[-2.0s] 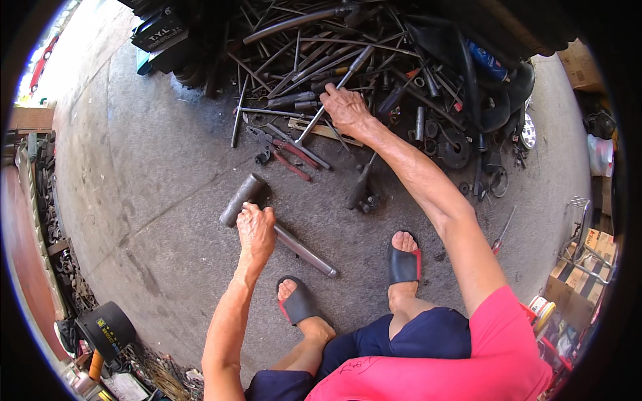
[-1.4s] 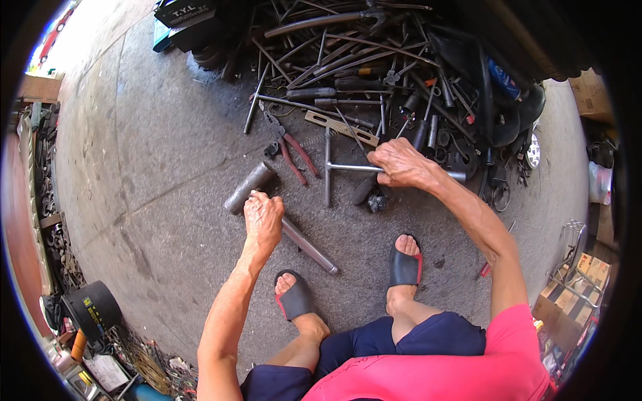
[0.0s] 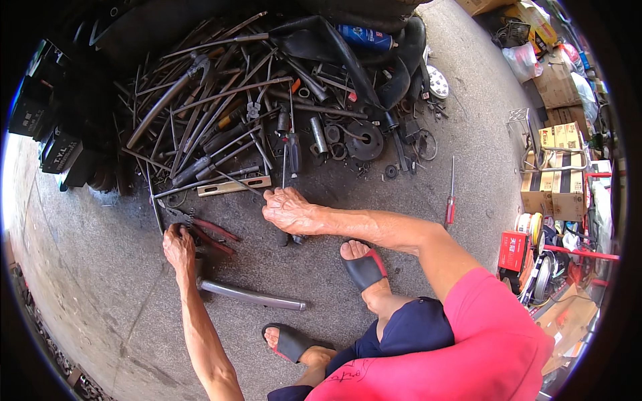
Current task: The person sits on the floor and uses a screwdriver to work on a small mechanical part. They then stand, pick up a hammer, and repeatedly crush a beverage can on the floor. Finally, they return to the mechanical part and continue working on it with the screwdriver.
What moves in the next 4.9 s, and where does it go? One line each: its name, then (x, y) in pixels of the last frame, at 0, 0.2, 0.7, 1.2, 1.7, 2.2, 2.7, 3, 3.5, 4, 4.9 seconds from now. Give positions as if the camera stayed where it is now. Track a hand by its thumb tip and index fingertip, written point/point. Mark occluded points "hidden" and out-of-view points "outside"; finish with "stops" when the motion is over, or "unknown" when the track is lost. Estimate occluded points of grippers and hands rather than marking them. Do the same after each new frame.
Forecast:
small black cap-like piece: (181, 230) (185, 232) (196, 231) hidden hidden hidden hidden hidden hidden hidden hidden
left hand: (183, 227)/(182, 226) (196, 230)/(181, 226) (207, 238)/(194, 233) (237, 261)/(231, 258) (135, 392)/(140, 397) (265, 307)/(255, 301) (262, 310)/(247, 303) stops
right hand: (276, 216)/(277, 213) (273, 219)/(276, 215) (277, 211)/(280, 208) (295, 194)/(288, 191) (292, 194)/(285, 191) (288, 218)/(286, 214) (282, 213)/(280, 210) (319, 156)/(321, 155) (397, 141)/(396, 132) (386, 138)/(384, 128) (387, 119)/(399, 117)

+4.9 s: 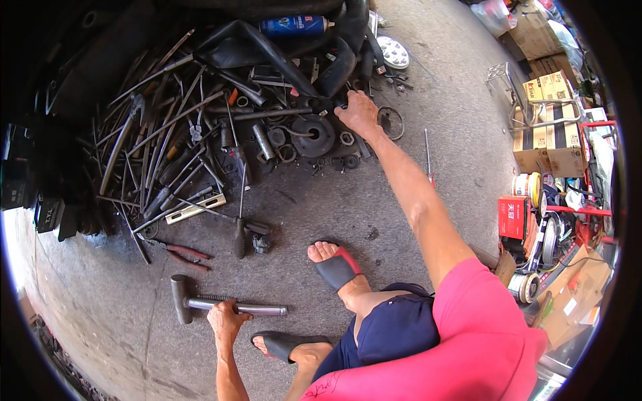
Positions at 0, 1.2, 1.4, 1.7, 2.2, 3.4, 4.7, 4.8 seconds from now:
large hex nut: hidden (344, 138) (346, 138) (347, 130) (329, 116) stops
left hand: (250, 317)/(235, 315) (248, 317)/(234, 313) (248, 318)/(233, 314) (253, 316)/(237, 310) (250, 312)/(239, 305) stops
right hand: (337, 106)/(351, 100) (345, 145)/(348, 131) (345, 143)/(349, 135) (349, 126)/(348, 134) (288, 150)/(299, 147) (276, 153)/(285, 143) (269, 157)/(280, 149) (271, 156)/(281, 148)

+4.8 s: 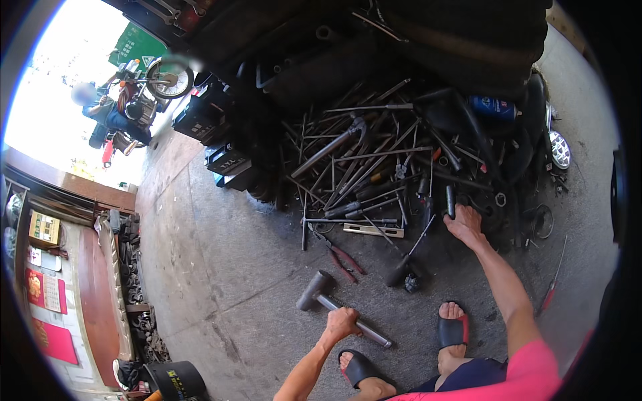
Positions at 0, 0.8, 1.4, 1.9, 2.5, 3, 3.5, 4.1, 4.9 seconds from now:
left hand: (359, 333)/(353, 322) (357, 332)/(352, 322) (382, 315)/(371, 329) (382, 314)/(372, 329) (382, 314)/(370, 327) (383, 313)/(371, 326) (383, 314)/(370, 327) (373, 321)/(365, 334) (376, 315)/(368, 327)

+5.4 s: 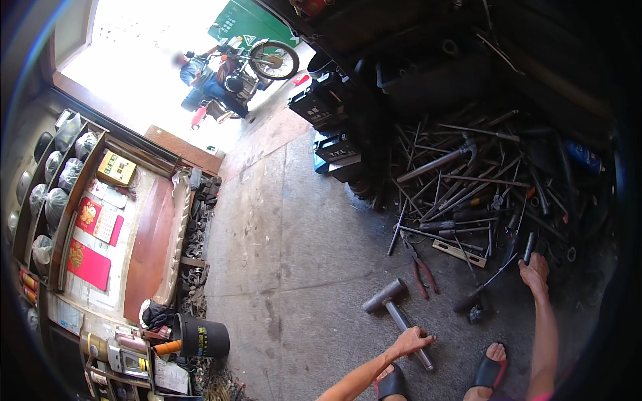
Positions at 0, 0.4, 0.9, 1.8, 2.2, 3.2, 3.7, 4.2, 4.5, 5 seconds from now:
steel cylindrical socket tube: (529, 248) (529, 248) (527, 249) (512, 249) (499, 272) (491, 288) (491, 288) (491, 288) (491, 288) (487, 284)
right hand: (522, 262)/(531, 260) (522, 262)/(531, 260) (520, 263)/(529, 262) (512, 259)/(509, 273) (497, 277)/(500, 292) (465, 302)/(462, 294) (458, 298)/(459, 298) (468, 246)/(472, 233) (495, 295)/(500, 292) (486, 292)/(492, 292)

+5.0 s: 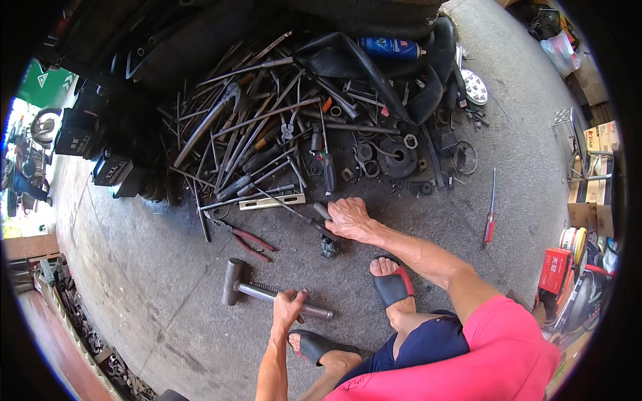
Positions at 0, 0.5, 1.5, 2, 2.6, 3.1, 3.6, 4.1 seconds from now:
steel cylindrical socket tube: (325, 213) (327, 211) (282, 137) (263, 78) stops
slotted brass-coloured bracket: (272, 202) (272, 202) (272, 202) (272, 202) (272, 202) (275, 201) (332, 189) (337, 195)
right hand: (329, 220)/(337, 216) (324, 216)/(335, 227) (288, 150)/(280, 167) (336, 252)/(348, 239) (308, 224)/(313, 210) (300, 202)/(298, 197) (364, 189)/(365, 181) (338, 225)/(342, 215)

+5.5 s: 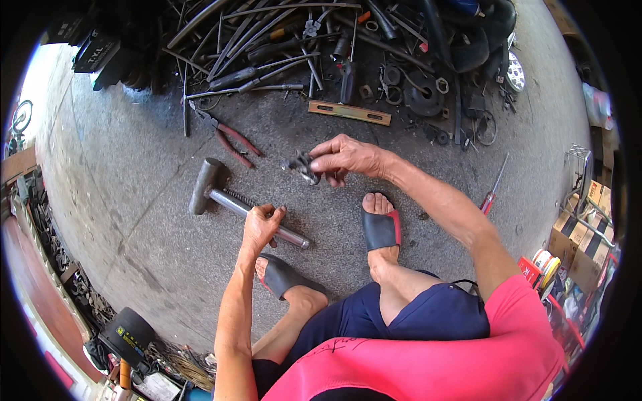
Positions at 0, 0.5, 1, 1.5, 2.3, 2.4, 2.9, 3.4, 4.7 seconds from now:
small black and silver mechanical part: (304, 166) (299, 165) (277, 175) (251, 184) (250, 180) (251, 181) (263, 188) (268, 188) (270, 212)
left hand: (283, 207)/(277, 223) (286, 208)/(279, 221) (254, 179)/(259, 164) (229, 200)/(235, 176) (256, 203)/(227, 183) (262, 204)/(228, 182) (278, 206)/(222, 175) (280, 209)/(225, 180) (259, 199)/(263, 201)
right hand: (314, 166)/(307, 169) (310, 162)/(306, 166) (287, 189)/(279, 165) (265, 198)/(248, 172) (278, 180)/(273, 161) (275, 177)/(275, 163) (278, 182)/(283, 184) (284, 178)/(284, 188) (298, 142)/(304, 129)

